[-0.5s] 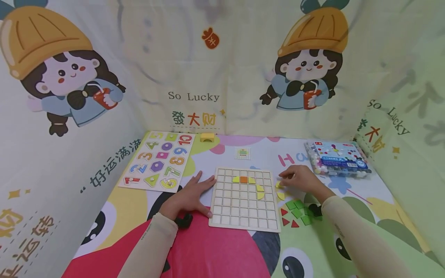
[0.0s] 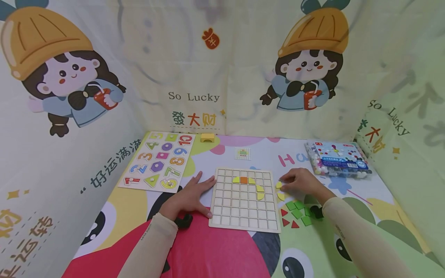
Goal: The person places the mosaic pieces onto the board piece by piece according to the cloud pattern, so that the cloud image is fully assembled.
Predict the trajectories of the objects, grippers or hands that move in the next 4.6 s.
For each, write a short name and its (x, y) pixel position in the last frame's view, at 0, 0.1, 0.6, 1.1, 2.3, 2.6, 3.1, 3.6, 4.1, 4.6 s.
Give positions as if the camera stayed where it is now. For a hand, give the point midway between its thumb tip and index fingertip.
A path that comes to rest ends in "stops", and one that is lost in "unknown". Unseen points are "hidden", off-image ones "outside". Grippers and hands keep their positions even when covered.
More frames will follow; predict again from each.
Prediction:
yellow mosaic piece: (279, 185) (279, 185) (279, 185) (279, 186) (259, 181) (244, 180) (230, 183) (228, 186) stops
right hand: (281, 185) (280, 186) (280, 187) (281, 189) (260, 184) (245, 183) (231, 187) (229, 189) (229, 191) (243, 183)

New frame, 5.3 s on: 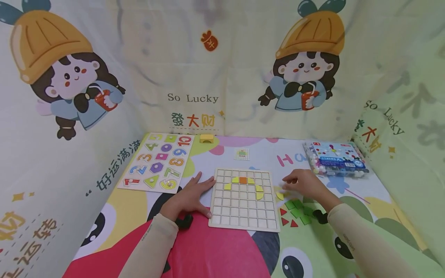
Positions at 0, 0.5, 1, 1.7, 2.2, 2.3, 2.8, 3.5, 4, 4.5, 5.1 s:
yellow mosaic piece: (280, 195) (280, 195) (280, 196) (279, 195) (271, 190) (268, 189) (242, 189) (227, 193) stops
right hand: (283, 186) (285, 196) (281, 200) (281, 200) (273, 195) (270, 194) (244, 194) (228, 198) stops

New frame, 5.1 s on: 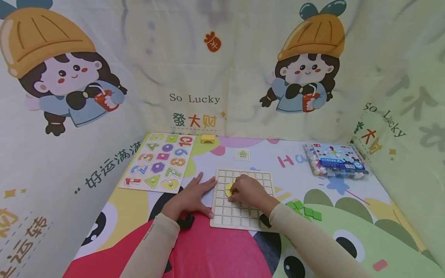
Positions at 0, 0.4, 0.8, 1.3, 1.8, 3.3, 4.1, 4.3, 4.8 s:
green square mosaic tile: (299, 205) (299, 205) (299, 205) (299, 205) (299, 205) (299, 203) (295, 194) (284, 189) (250, 186)
right hand: (229, 200) (229, 200) (229, 200) (240, 190) (282, 184) (301, 208) (297, 198) (285, 192) (251, 189)

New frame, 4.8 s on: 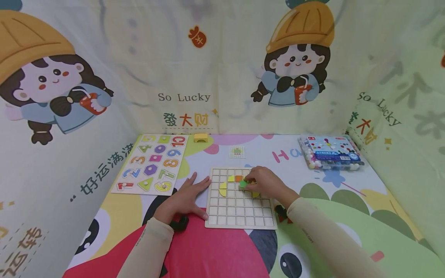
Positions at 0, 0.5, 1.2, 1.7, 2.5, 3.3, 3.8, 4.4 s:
green square mosaic tile: (243, 185) (230, 185) stops
green square mosaic tile: (292, 209) (292, 209) (292, 209) (292, 209) (292, 209) (291, 208) (291, 208) (280, 191)
right hand: (244, 187) (232, 189) (232, 190) (262, 183) (292, 207) (294, 216) (294, 215) (282, 195)

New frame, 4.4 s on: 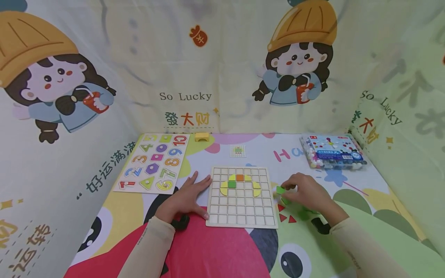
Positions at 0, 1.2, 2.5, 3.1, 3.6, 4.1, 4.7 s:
green square mosaic tile: (281, 190) (239, 184) stops
right hand: (282, 194) (241, 188) (259, 185) (288, 196) (288, 204) stops

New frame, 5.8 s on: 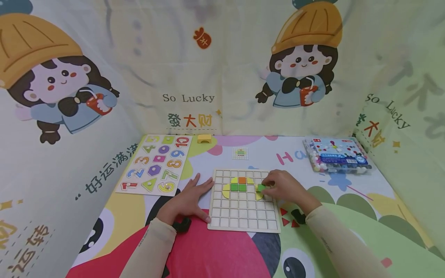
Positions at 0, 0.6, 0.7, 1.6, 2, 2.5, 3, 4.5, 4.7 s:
green square mosaic tile: (261, 188) (251, 188) stops
right hand: (261, 191) (252, 191) (251, 191) (251, 193) (251, 192) (258, 190) (295, 196) (314, 215) (313, 211)

